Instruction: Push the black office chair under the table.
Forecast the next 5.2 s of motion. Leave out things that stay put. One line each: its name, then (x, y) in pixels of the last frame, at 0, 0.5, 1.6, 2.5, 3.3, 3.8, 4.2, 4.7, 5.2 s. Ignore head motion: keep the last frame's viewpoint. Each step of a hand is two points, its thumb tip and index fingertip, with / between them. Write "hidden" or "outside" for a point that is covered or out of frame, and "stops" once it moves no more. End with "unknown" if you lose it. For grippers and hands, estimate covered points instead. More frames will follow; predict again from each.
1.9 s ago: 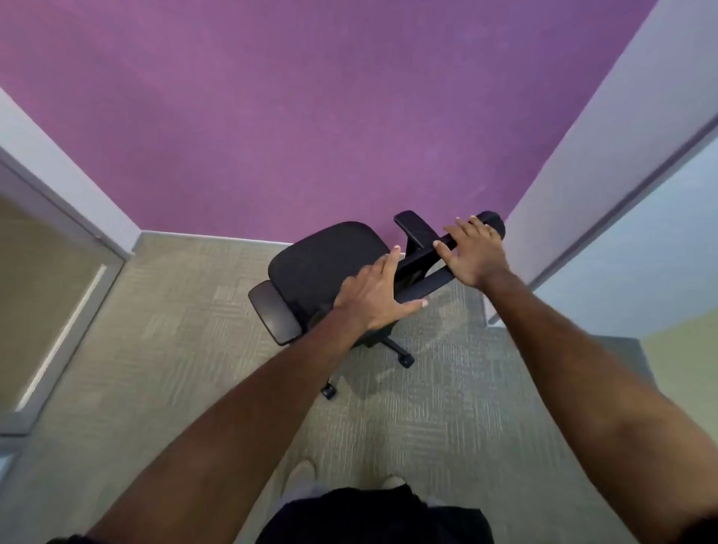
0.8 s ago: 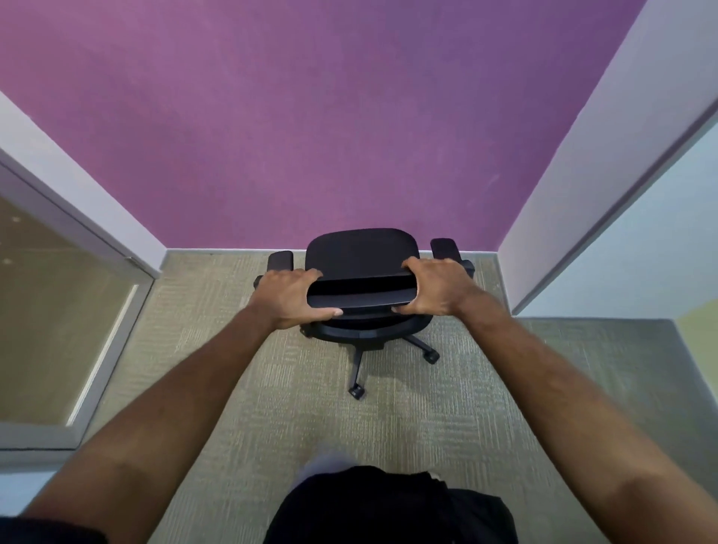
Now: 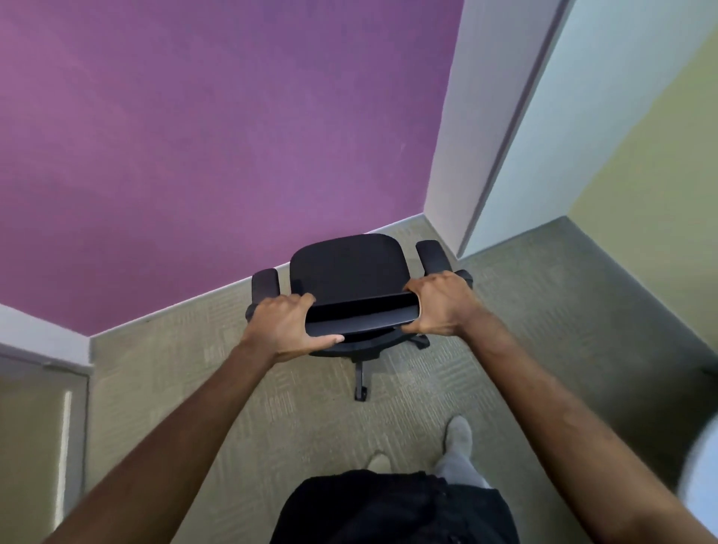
black office chair: (359, 308) (414, 319) (639, 283) outside outside outside outside outside outside
left hand: (342, 337)/(312, 306) (390, 352)/(367, 307) (600, 273)/(599, 244) (698, 212)/outside outside outside outside outside outside
right hand: (396, 327)/(409, 297) (445, 357)/(469, 332) (648, 313)/(679, 320) (712, 247)/outside outside outside outside outside outside

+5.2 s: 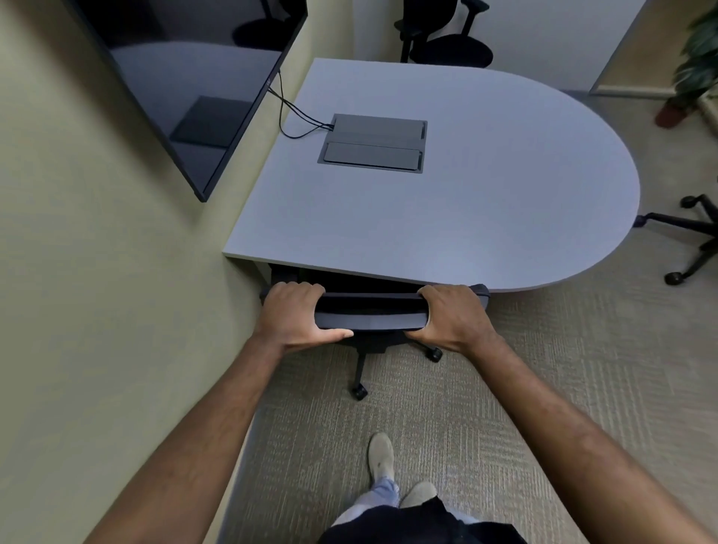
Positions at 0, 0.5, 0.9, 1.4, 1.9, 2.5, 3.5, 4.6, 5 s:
black office chair: (370, 316) (368, 318) (345, 297) (321, 291) (341, 321) (354, 317) (328, 284) (333, 286) (344, 288)
left hand: (351, 332)/(317, 299) (340, 326)/(314, 289) (319, 300)/(299, 268) (290, 287)/(278, 259) (317, 327)/(295, 293) (333, 322)/(307, 291) (297, 276)/(283, 246) (306, 283)/(288, 255) (329, 290)/(320, 249)
right hand: (396, 328)/(420, 302) (391, 325)/(413, 300) (368, 303)/(393, 279) (337, 298)/(369, 280) (366, 332)/(393, 309) (380, 325)/(403, 295) (342, 284)/(371, 267) (355, 287)/(376, 263) (365, 294)/(391, 259)

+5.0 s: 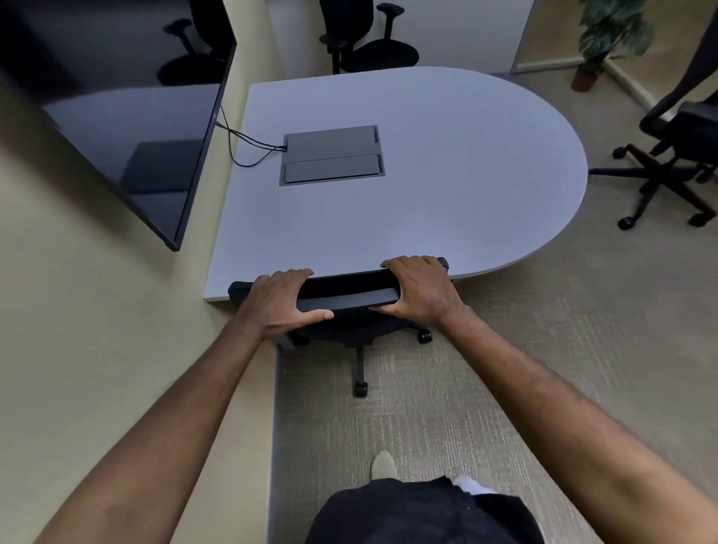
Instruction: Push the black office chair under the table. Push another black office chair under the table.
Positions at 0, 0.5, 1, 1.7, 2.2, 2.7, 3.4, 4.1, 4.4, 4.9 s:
black office chair: (350, 305) (292, 311) stops
black office chair: (682, 135) (682, 135) (682, 135) (682, 135) (682, 135) (682, 135) (682, 135) outside outside outside
left hand: (337, 311)/(315, 271) (494, 270)/(479, 235) (679, 236)/(646, 212) outside outside outside outside outside outside outside
right hand: (373, 306)/(388, 265) (528, 292)/(552, 260) outside outside outside outside outside outside outside outside

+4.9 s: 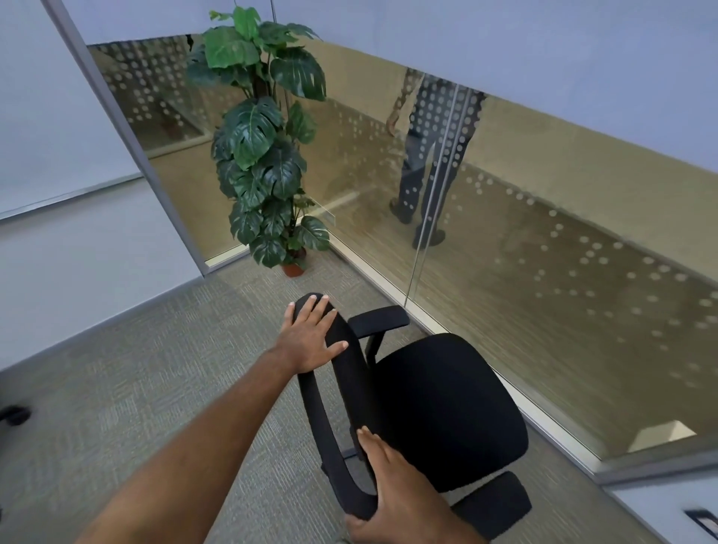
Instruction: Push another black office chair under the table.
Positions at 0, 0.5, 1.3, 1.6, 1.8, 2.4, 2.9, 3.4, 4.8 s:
black office chair: (398, 409) (460, 469) (546, 535) (543, 532) (538, 537) (581, 543) outside outside outside
left hand: (344, 340)/(332, 307) (399, 427)/(367, 416) outside/(479, 497) outside/(482, 513) outside/(497, 531) outside outside outside outside
right hand: (341, 516)/(357, 420) outside/(477, 496) outside/(579, 507) (594, 530)/(583, 498) (601, 518)/(591, 500) (621, 497)/(606, 482) outside/(600, 522) outside outside

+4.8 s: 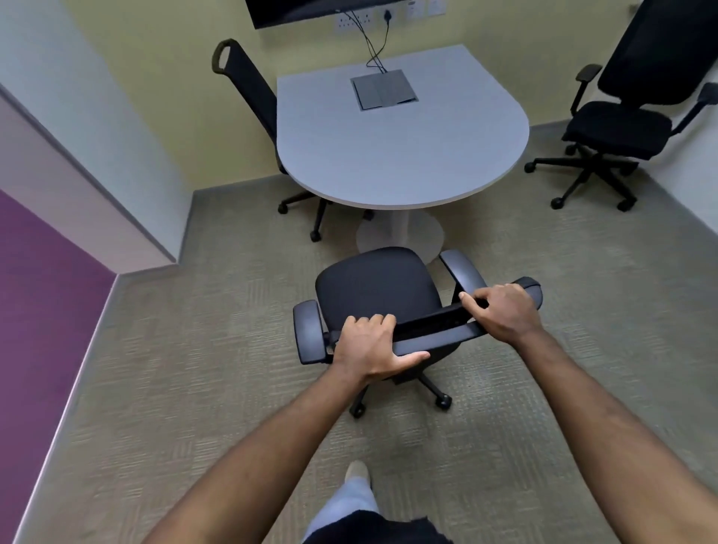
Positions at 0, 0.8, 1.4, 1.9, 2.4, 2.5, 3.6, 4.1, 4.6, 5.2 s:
black office chair: (398, 320) (380, 278) (394, 256) (422, 256) (425, 266) (424, 265) (441, 290) (442, 274) (434, 238) (432, 216)
left hand: (425, 354)/(386, 331) (372, 297)/(351, 272) (393, 272)/(366, 255) (424, 275)/(390, 262) (423, 292)/(388, 275) (421, 292)/(387, 274) (432, 324)/(400, 293) (425, 298)/(394, 276) (426, 254)/(397, 238) (425, 228)/(396, 215)
right hand: (463, 294)/(481, 315) (425, 261)/(433, 282) (441, 236)/(449, 258) (465, 232)/(472, 256) (467, 249)/(475, 271) (466, 251)/(474, 272) (480, 286)/(487, 300) (473, 264)/(479, 279) (468, 221)/(473, 238) (464, 196)/(468, 215)

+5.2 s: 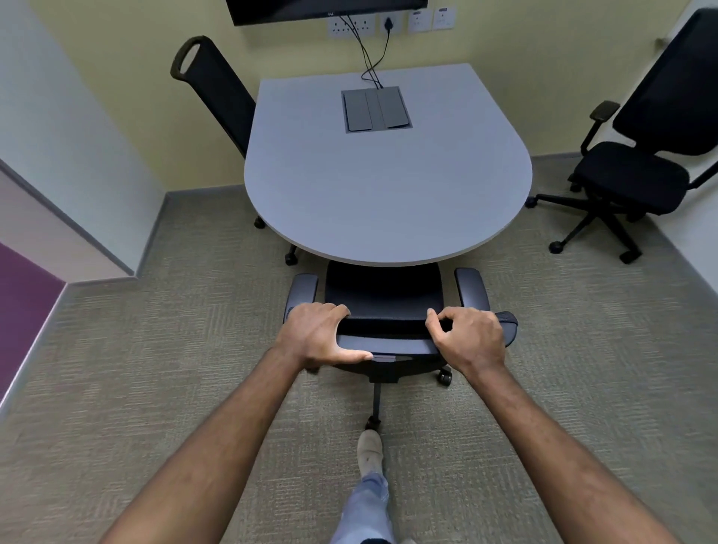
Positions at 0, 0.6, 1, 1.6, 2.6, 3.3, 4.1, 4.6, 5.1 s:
black office chair: (387, 328) (390, 316) (395, 337) (395, 339) (413, 287) (419, 278) (428, 277) (436, 281) (435, 275)
left hand: (373, 352)/(345, 314) (372, 337)/(346, 303) (389, 364)/(352, 333) (385, 361)/(350, 330) (408, 294)/(372, 278) (416, 281)/(378, 266) (424, 283)/(388, 265) (424, 285)/(392, 261) (425, 274)/(392, 253)
right hand: (431, 309)/(436, 327) (432, 297)/(437, 316) (446, 314)/(451, 337) (443, 318)/(449, 342) (456, 253)/(459, 274) (465, 245)/(466, 260) (470, 252)/(474, 259) (477, 252)/(479, 258) (480, 241)/(480, 250)

